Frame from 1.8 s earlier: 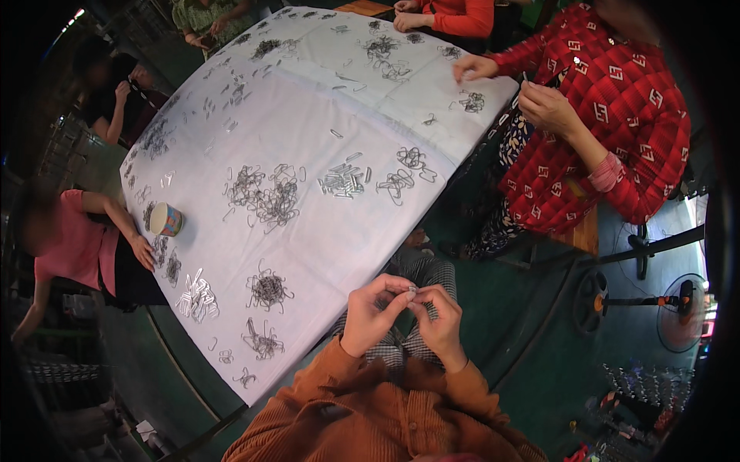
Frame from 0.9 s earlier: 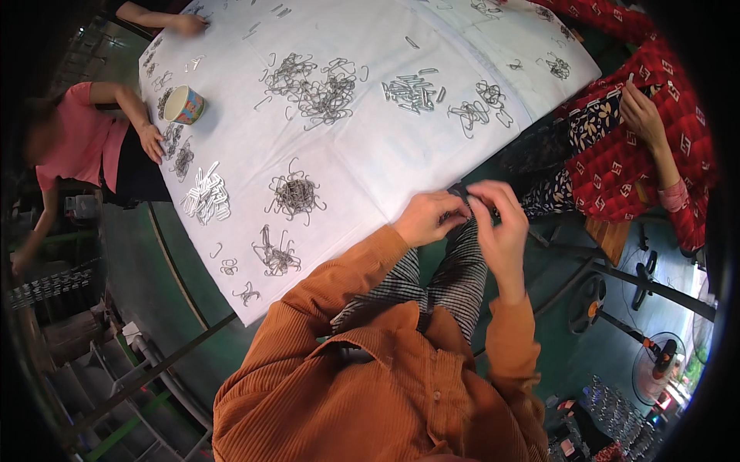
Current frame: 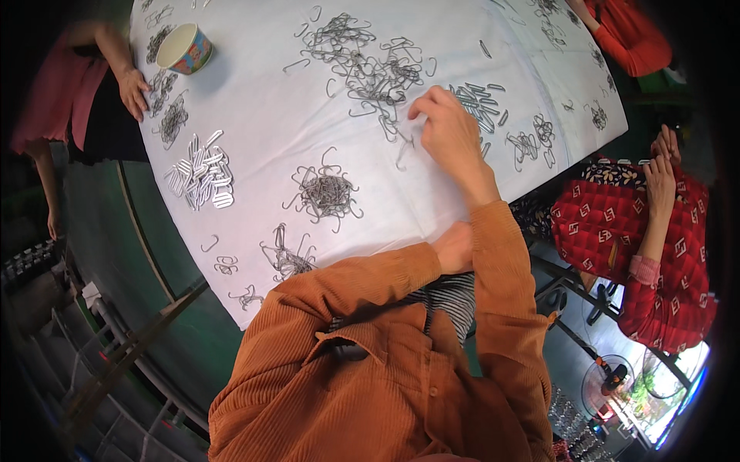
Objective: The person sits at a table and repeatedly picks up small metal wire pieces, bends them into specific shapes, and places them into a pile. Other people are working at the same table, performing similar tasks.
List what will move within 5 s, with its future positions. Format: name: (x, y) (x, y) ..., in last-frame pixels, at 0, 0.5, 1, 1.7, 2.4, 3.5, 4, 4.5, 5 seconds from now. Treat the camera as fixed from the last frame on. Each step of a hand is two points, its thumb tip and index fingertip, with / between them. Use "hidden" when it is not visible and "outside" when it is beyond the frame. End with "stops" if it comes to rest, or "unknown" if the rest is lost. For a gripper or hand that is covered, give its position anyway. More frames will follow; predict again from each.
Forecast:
chain of metal clips and wire hooks: hidden hidden hidden hidden (487, 230) (503, 283) (507, 302) (511, 320) (499, 313)
bent wire hook: hidden hidden hidden (355, 148) (524, 206) hidden hidden hidden hidden
flat oblong metal clip: hidden (470, 165) (470, 165) (470, 165) (470, 165) hidden hidden (463, 163) (481, 221)
left hand: (488, 260)/(497, 239) (497, 252)/(497, 249) (496, 258)/(495, 251) (488, 253)/(493, 248) (485, 234)/(489, 227) (496, 281)/(498, 272) (505, 302)/(522, 279) (457, 155)/(461, 146) (431, 153)/(439, 146)
right hand: (431, 119)/(415, 113) (413, 175)/(409, 164) (399, 133)/(405, 127) (374, 158)/(372, 145) (523, 220)/(529, 203) (504, 298)/(508, 295) (528, 319)/(533, 318) (510, 322)/(514, 325) (502, 315)/(505, 317)

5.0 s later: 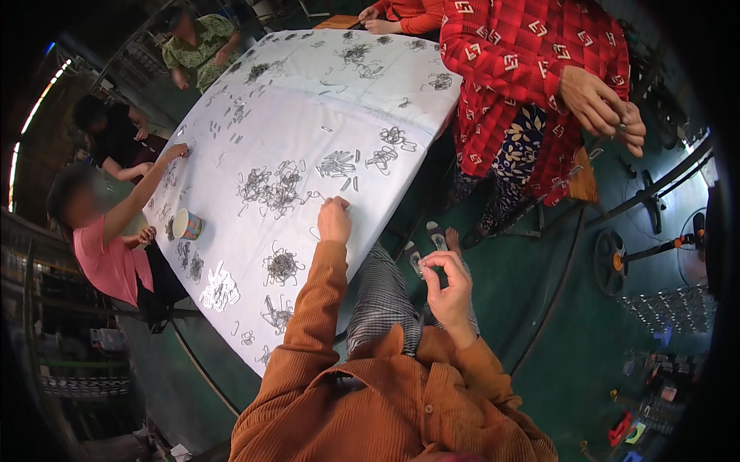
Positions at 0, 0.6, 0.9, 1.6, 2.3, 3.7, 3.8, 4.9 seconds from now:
chain of metal clips and wire hooks: (421, 266) (406, 268) (403, 259) (404, 249) hidden (400, 245) (400, 246) (411, 245)
flat oblong metal clip: (368, 221) (402, 255) (398, 249) (400, 244) hidden hidden hidden hidden
bent wire hook: hidden hidden hidden hidden (317, 198) (353, 207) (355, 205) hidden
left hand: (344, 212)/(345, 205) (401, 261)/(397, 251) (396, 256)/(393, 248) (398, 250)/(398, 244) (399, 256)/(397, 239) (399, 249)/(399, 243) (399, 248)/(398, 243) (362, 231)/(363, 211)
right hand: (427, 266)/(430, 265) (412, 268)/(414, 265) (409, 265)/(410, 260) (407, 255)/(406, 248) (321, 196)/(322, 193) (363, 202)/(362, 200) (365, 201)/(364, 200) (418, 242)/(419, 243)

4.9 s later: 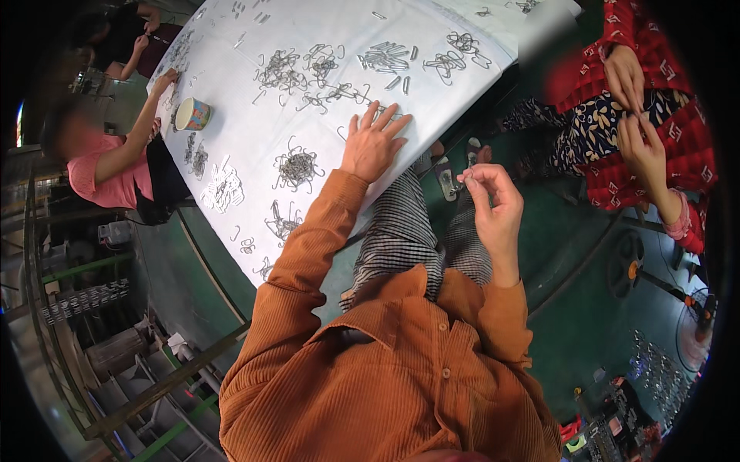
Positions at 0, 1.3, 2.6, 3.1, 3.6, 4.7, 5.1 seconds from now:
chain of metal clips and wire hooks: (461, 178) (456, 192) (463, 187) (448, 189) (449, 184) hidden hidden
flat oblong metal clip: (406, 84) (406, 84) (406, 84) (427, 125) (448, 176) hidden hidden
left hand: (400, 140)/(406, 117) (316, 121)/(315, 117) (404, 47)/(410, 40) (406, 87)/(409, 81) (445, 180)/(450, 170) (438, 185)/(443, 170) (434, 194)/(439, 166)
right hand: (471, 178)/(472, 179) (472, 186)/(474, 187) (468, 187)/(472, 186) (459, 194)/(462, 192) (455, 190)/(458, 188) (383, 128)/(382, 124) (350, 128)/(352, 124)

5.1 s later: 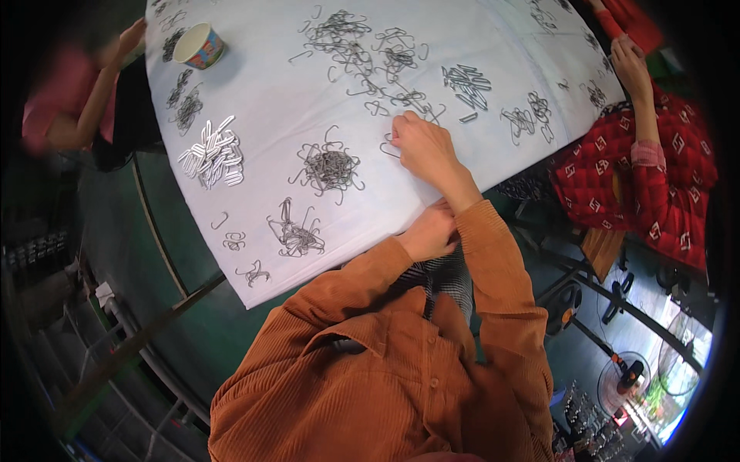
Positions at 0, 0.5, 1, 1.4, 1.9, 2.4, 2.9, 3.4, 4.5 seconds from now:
bent wire hook: (392, 137) (460, 180) (497, 244) (499, 243) hidden hidden hidden hidden hidden
flat oblong metal clip: hidden hidden hidden hidden hidden hidden (447, 108) (494, 221) hidden
left hand: (458, 238)/(474, 216) (467, 244)/(477, 231) (480, 248)/(488, 239) (481, 247)/(487, 235) (484, 244)/(494, 230) (451, 108)/(453, 103) (441, 111)/(448, 106) (493, 224)/(494, 213) (486, 238)/(489, 231)
right hand: (397, 139)/(401, 136) (470, 184)/(468, 182) (495, 251)/(498, 248) (494, 251)/(497, 250) (498, 253)/(503, 251) (496, 252)/(501, 250) (489, 251)/(494, 249) (492, 247)/(497, 247) (513, 219)/(514, 212)

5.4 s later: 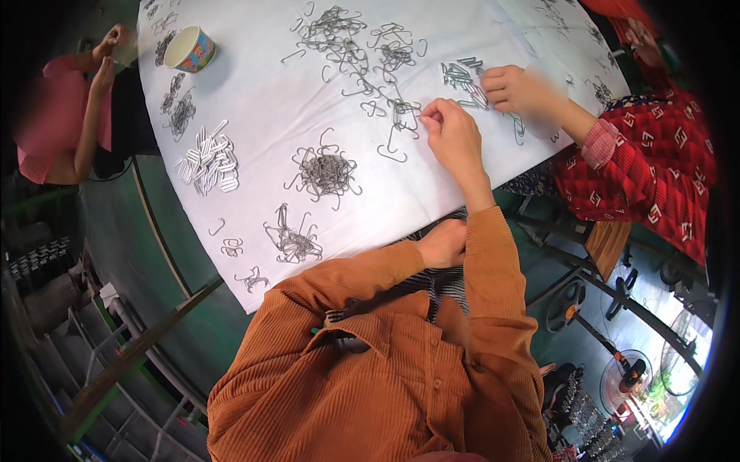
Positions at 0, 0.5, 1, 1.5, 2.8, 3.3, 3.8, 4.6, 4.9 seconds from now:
chain of metal clips and wire hooks: hidden hidden hidden hidden (542, 254) (620, 382) (596, 360) (534, 281) (521, 275)
bent wire hook: hidden hidden hidden (402, 69) (560, 241) hidden hidden hidden hidden
left hand: (471, 256)/(480, 239) (479, 260)/(488, 236) (478, 255)/(482, 240) (483, 256)/(485, 242) (537, 253)/(545, 243) (539, 200)/(555, 184) (497, 178)/(514, 171) (448, 98)/(449, 92) (453, 95)/(455, 91)
right hand: (423, 120)/(425, 116) (379, 103)/(381, 100) (395, 78)/(399, 76) (414, 75)/(411, 76) (549, 254)/(552, 251) (655, 423)/(670, 391) (653, 418)/(666, 394) (550, 291)/(558, 293) (526, 272)/(533, 274)

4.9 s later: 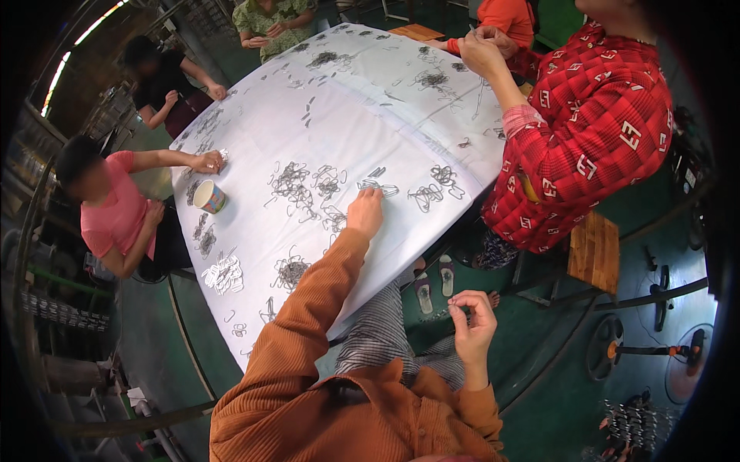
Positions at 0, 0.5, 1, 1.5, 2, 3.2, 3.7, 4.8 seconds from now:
flat oblong metal clip: (375, 188) (435, 304) (438, 305) (431, 307) hidden hidden hidden hidden
left hand: (377, 203)/(380, 199) (432, 311)/(437, 300) (432, 311)/(437, 302) (426, 312)/(429, 306) (422, 307)/(424, 298) (439, 307)/(441, 290) (437, 313)/(439, 305) (430, 314)/(434, 306)
right hand: (451, 307)/(456, 305) (437, 317)/(442, 314) (437, 315)/(440, 311) (432, 314)/(437, 307) (389, 253)/(382, 244) (350, 216)/(347, 213) (354, 218)/(354, 216) (344, 217)/(347, 217)

